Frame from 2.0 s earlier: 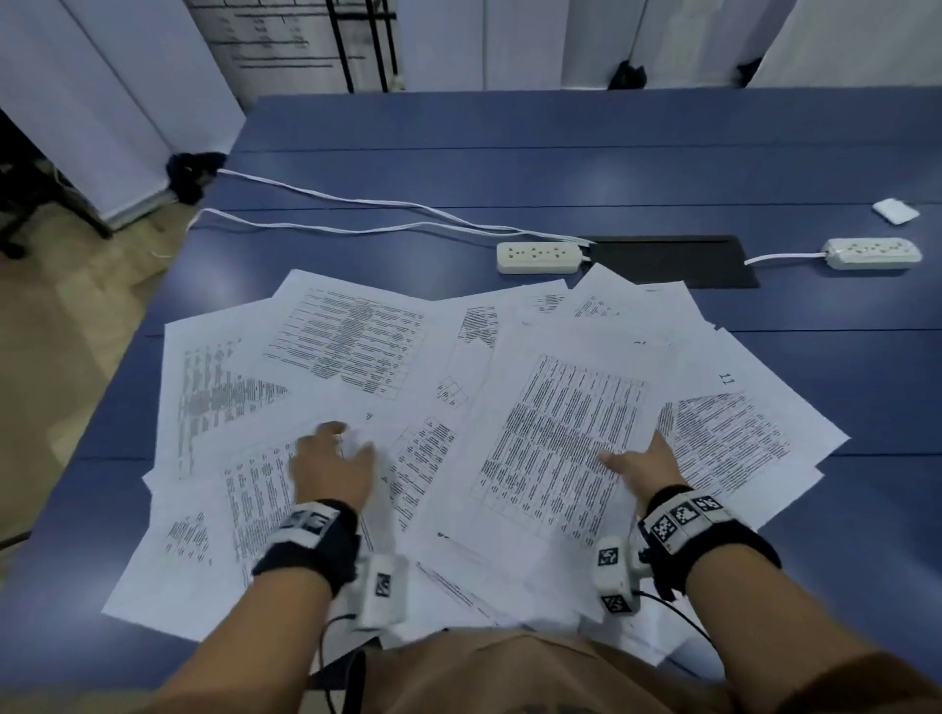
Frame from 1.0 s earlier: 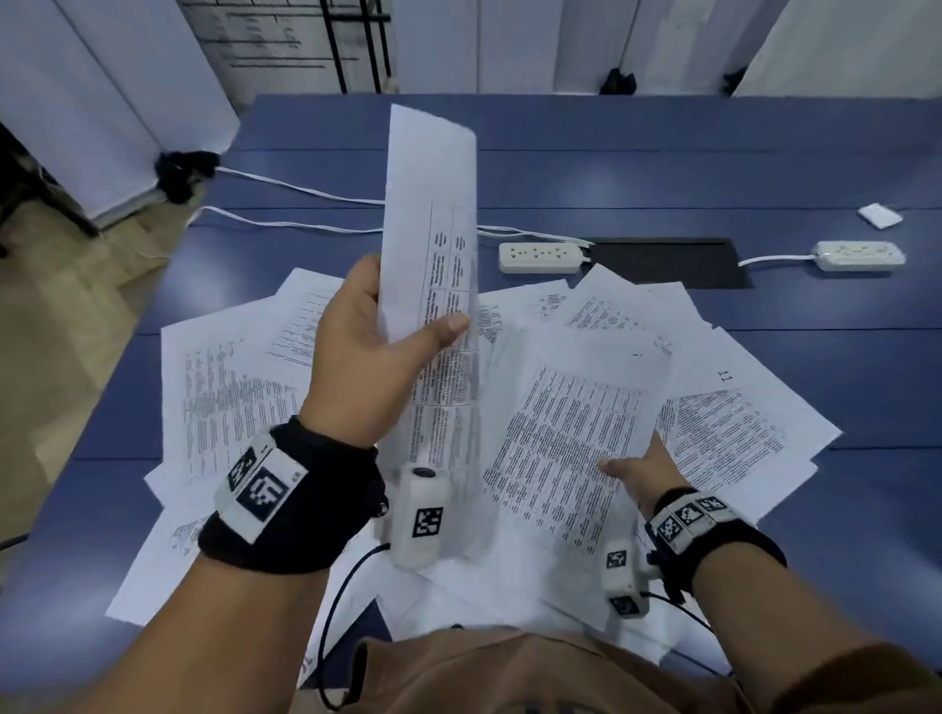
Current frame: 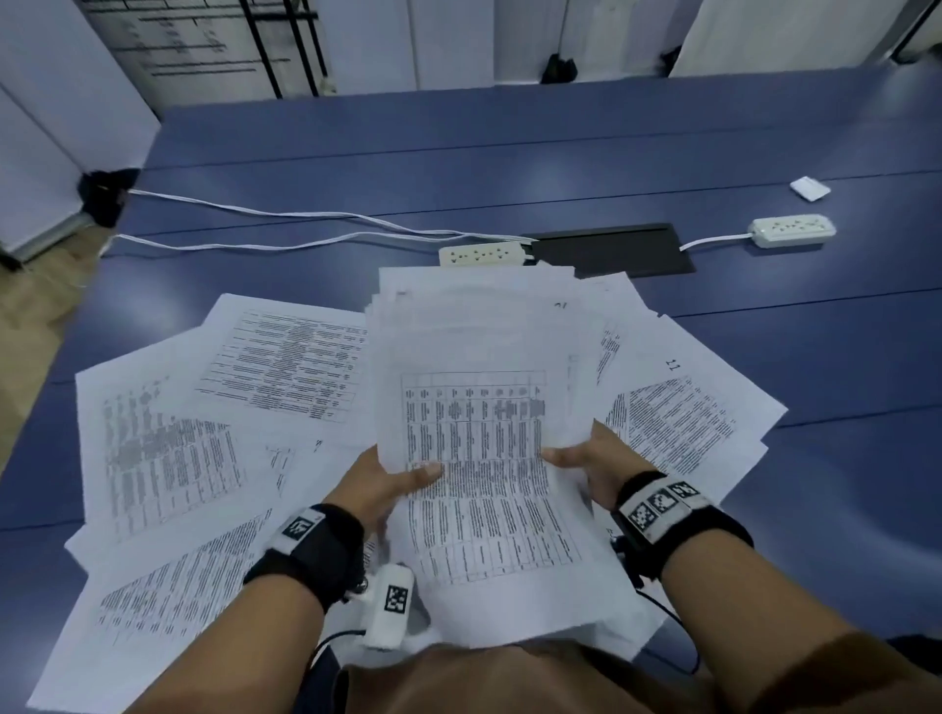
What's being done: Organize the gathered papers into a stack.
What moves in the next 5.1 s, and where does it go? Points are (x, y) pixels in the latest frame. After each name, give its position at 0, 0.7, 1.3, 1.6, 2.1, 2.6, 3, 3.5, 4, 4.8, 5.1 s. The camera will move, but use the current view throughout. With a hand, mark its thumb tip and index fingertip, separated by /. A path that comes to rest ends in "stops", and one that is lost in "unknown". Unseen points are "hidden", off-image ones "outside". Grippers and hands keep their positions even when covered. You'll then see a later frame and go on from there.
stack of printed papers: (489, 449) (412, 467) (418, 468) (432, 485) (446, 492) (405, 485) (403, 485) (443, 495) (444, 511) (374, 490) (361, 488)
printed sheet with table: (486, 478) (412, 467) (418, 468) (428, 492) hidden hidden hidden hidden hidden hidden hidden
bunch of printed sheets marked 11: (662, 412) (550, 353) (612, 271) (624, 209) (448, 477) (392, 461) (390, 456) (432, 474) hidden hidden hidden
printed sheet marked 51: hidden hidden hidden hidden (556, 395) (534, 401) (527, 382) (532, 287) (448, 510) (367, 484) (355, 476)
loose bunch of printed sheets: hidden hidden hidden hidden (458, 326) (458, 326) (458, 326) (458, 326) (458, 326) (466, 351) (499, 365)
left hand: (448, 468)/(428, 444) (382, 466)/(357, 454) (376, 472)/(360, 469) (384, 479)/(367, 471) (393, 452)/(368, 437) (371, 500)/(333, 466) (368, 505)/(340, 473) (403, 495)/(355, 453) (400, 468)/(366, 457) (324, 507)/(288, 476) (317, 508)/(285, 479)
right hand: (541, 460)/(538, 421) (592, 402)/(592, 374) (645, 301)/(657, 325) (655, 238)/(672, 233) (501, 442)/(521, 418) (543, 414)/(580, 405) (561, 391)/(555, 381) (597, 211)/(607, 191) (488, 406)/(497, 402) (519, 385)/(522, 383) (580, 407)/(577, 398)

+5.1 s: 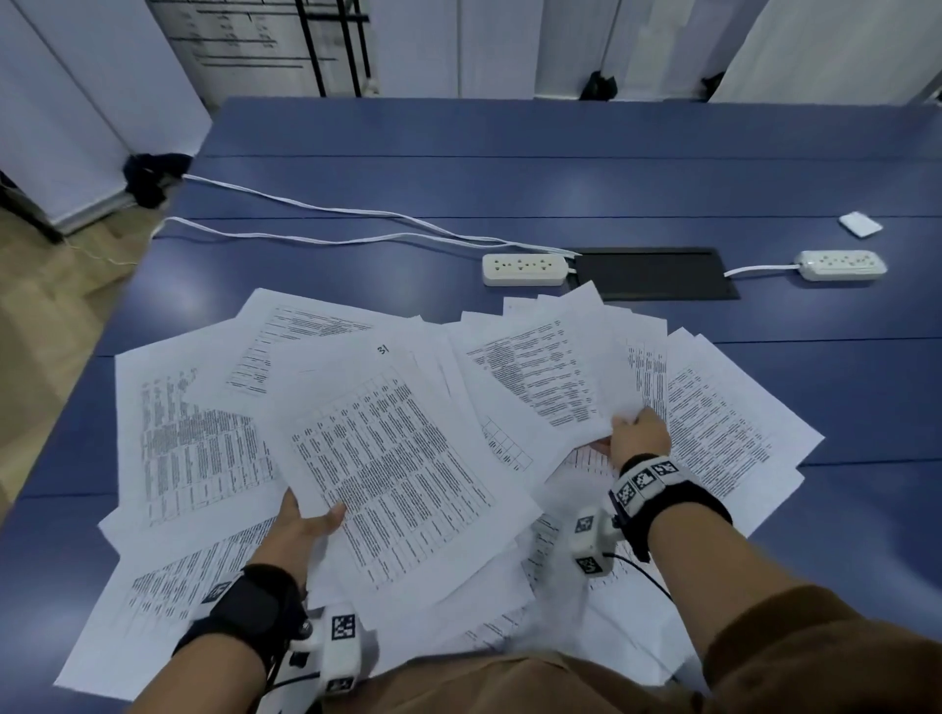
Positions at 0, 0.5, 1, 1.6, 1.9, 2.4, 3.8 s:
stack of printed papers: (395, 486) (401, 487) (439, 492) (459, 509) (456, 511) (460, 504) (460, 492)
printed sheet marked 51: (391, 474) (396, 480) (436, 493) (454, 502) (453, 499) (396, 439) hidden
loose bunch of printed sheets: (542, 375) (532, 377) (600, 262) (646, 249) (686, 188) (482, 489) (455, 472)
printed sheet marked 15: (645, 368) (645, 368) (645, 368) (645, 368) (645, 368) (645, 368) (657, 349)
left hand: (352, 502)/(321, 470) (359, 496)/(322, 469) (393, 496)/(354, 459) (404, 508)/(387, 424) (400, 504)/(410, 452) (390, 434)/(391, 433) (412, 483)/(391, 457)
right hand: (619, 424)/(615, 416) (532, 423)/(544, 426) (638, 272)/(643, 257) (705, 259)/(705, 248) (749, 218)/(728, 218) (556, 372)/(569, 375) (680, 390)/(675, 384)

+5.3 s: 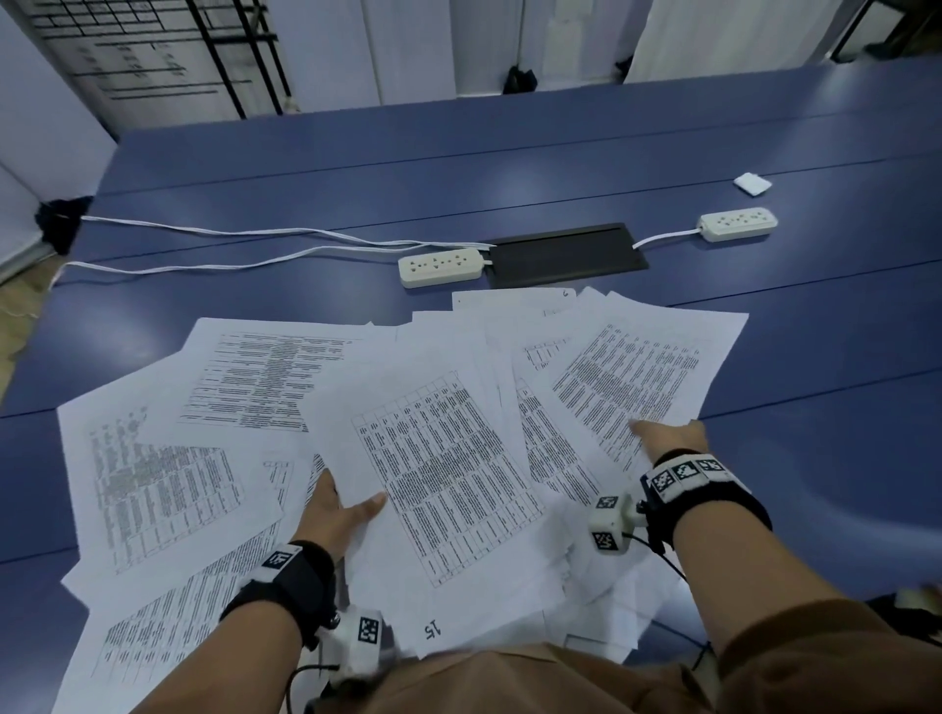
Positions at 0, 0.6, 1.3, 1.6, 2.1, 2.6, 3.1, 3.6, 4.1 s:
stack of printed papers: (442, 486) (442, 485) (442, 496) (450, 479) (457, 479) (454, 480) (447, 483) (427, 292) (424, 343)
fanned bunch of printed sheets: (630, 386) (652, 215) (483, 436) (493, 439) (497, 448) (473, 434) (445, 476) hidden hidden
left hand: (387, 495)/(359, 460) (384, 496)/(342, 450) (357, 457)/(374, 467) (377, 484)/(377, 502) (367, 464)/(363, 501) (392, 503)/(382, 499) (406, 494)/(366, 466) (374, 390)/(335, 402) (380, 392)/(349, 386)
right hand: (634, 418)/(691, 426) (710, 273)/(704, 279) (525, 454)/(544, 428) (563, 447)/(568, 446) (564, 442)/(564, 416) (541, 454)/(553, 432) (494, 466)/(533, 424) (475, 376)/(510, 361) (470, 397)/(495, 362)

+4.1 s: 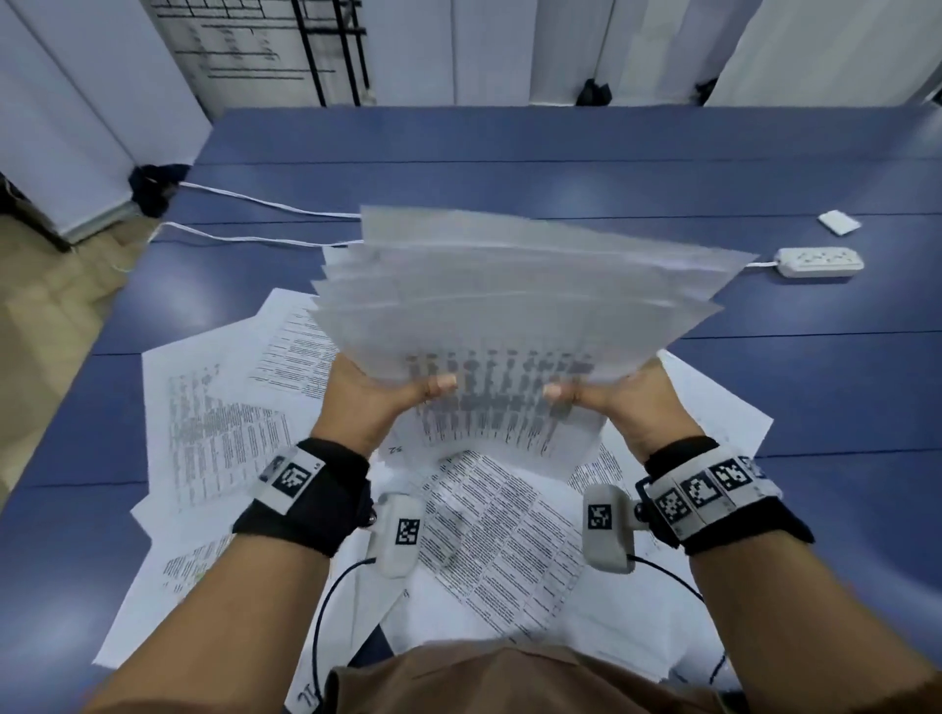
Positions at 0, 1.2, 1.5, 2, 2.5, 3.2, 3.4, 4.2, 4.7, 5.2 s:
stack of printed papers: (508, 339) (510, 457) (516, 443) (516, 443) (516, 443) (516, 443) (516, 443) (525, 465) (530, 470) (525, 474)
small bunch of printed table sheets: (221, 427) (218, 419) (240, 435) (275, 476) (295, 466) (274, 409) (271, 358) (491, 350) (526, 450) (522, 457)
printed sheet with wide table: (291, 353) (291, 353) (291, 353) (291, 353) (313, 355) (370, 384) (364, 362) hidden hidden hidden
left hand: (462, 379)/(428, 369) (243, 426)/(141, 450) (225, 456)/(177, 456) (258, 528)/(177, 481) (259, 486)/(227, 455) (249, 429)/(240, 427) (252, 362)/(245, 359) (447, 382)/(439, 340) (453, 444)/(414, 387) (441, 443)/(434, 431)
right hand: (544, 397)/(567, 368) (520, 438)/(552, 388) (391, 445)/(410, 393) (393, 426)/(411, 387) (415, 460)/(418, 431) (298, 527)/(315, 521) (407, 433)/(425, 420) (575, 462)/(581, 433) (588, 476)/(610, 481) (566, 470)/(588, 468)

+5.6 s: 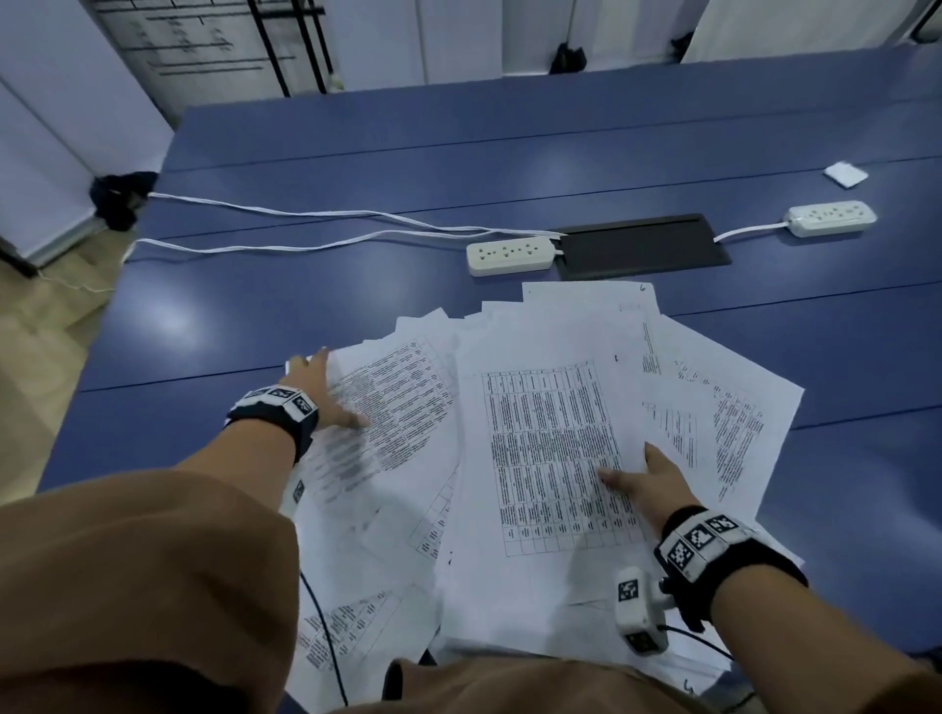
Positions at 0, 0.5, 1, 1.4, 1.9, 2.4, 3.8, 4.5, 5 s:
stack of printed papers: (552, 471) (552, 472) (565, 471) (595, 470) (597, 469) (598, 469) (591, 479) (597, 491) (602, 489)
small bunch of printed table sheets: (556, 456) (557, 458) (570, 455) (599, 456) (602, 455) (603, 456) hidden hidden hidden
printed sheet with table: (386, 412) (388, 426) (396, 446) (398, 450) (393, 451) (407, 473) (716, 535) (682, 533) (681, 528)
pair of printed table sheets: hidden hidden hidden hidden hidden hidden hidden (475, 471) (473, 495)
left hand: (369, 425)/(321, 355) (393, 454)/(335, 399) (407, 462)/(340, 413) (404, 469)/(339, 427) (393, 466)/(328, 413) (416, 463)/(375, 426) (552, 436)/(519, 420) (471, 518)/(411, 466) (414, 497)/(414, 471)
right hand: (605, 472)/(624, 447) (592, 472)/(609, 448) (619, 475)/(630, 447) (644, 472)/(684, 447) (639, 472)/(673, 449) (644, 472)/(684, 448) (660, 437)/(628, 456) (656, 486)/(693, 461) (661, 468)/(699, 456)

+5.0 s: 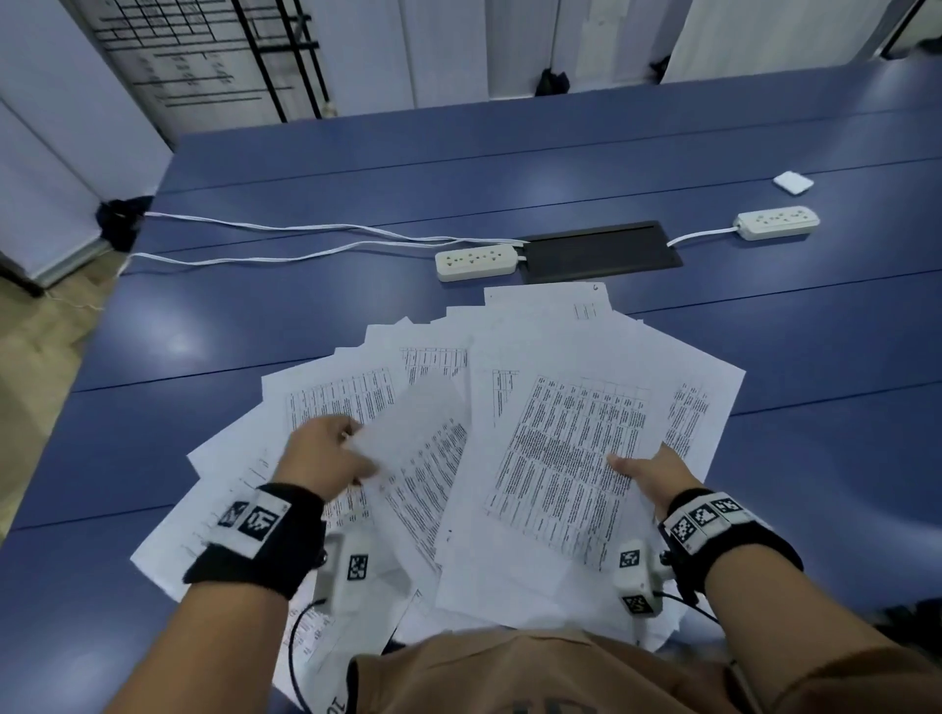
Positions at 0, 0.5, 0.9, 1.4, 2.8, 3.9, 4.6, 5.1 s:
stack of printed papers: (556, 474) (556, 481) (551, 483) (547, 479) (535, 578) (488, 440) (410, 493) (407, 490)
pair of printed table sheets: (419, 468) (411, 469) (387, 476) (390, 477) (506, 324) (496, 462) (410, 493) (406, 490)
left hand: (370, 474)/(370, 450) (430, 380)/(387, 339) (379, 488)/(291, 478) (389, 485)/(280, 482) (453, 350)/(422, 310) (453, 484)/(432, 435) (365, 510)/(337, 463) (354, 500)/(327, 468)
right hand: (602, 449)/(644, 440) (580, 465)/(624, 436) (593, 468)/(621, 439) (590, 466)/(621, 433) (589, 442)/(592, 432) (553, 441)/(557, 412) (586, 457)/(666, 440) (603, 440)/(623, 420)

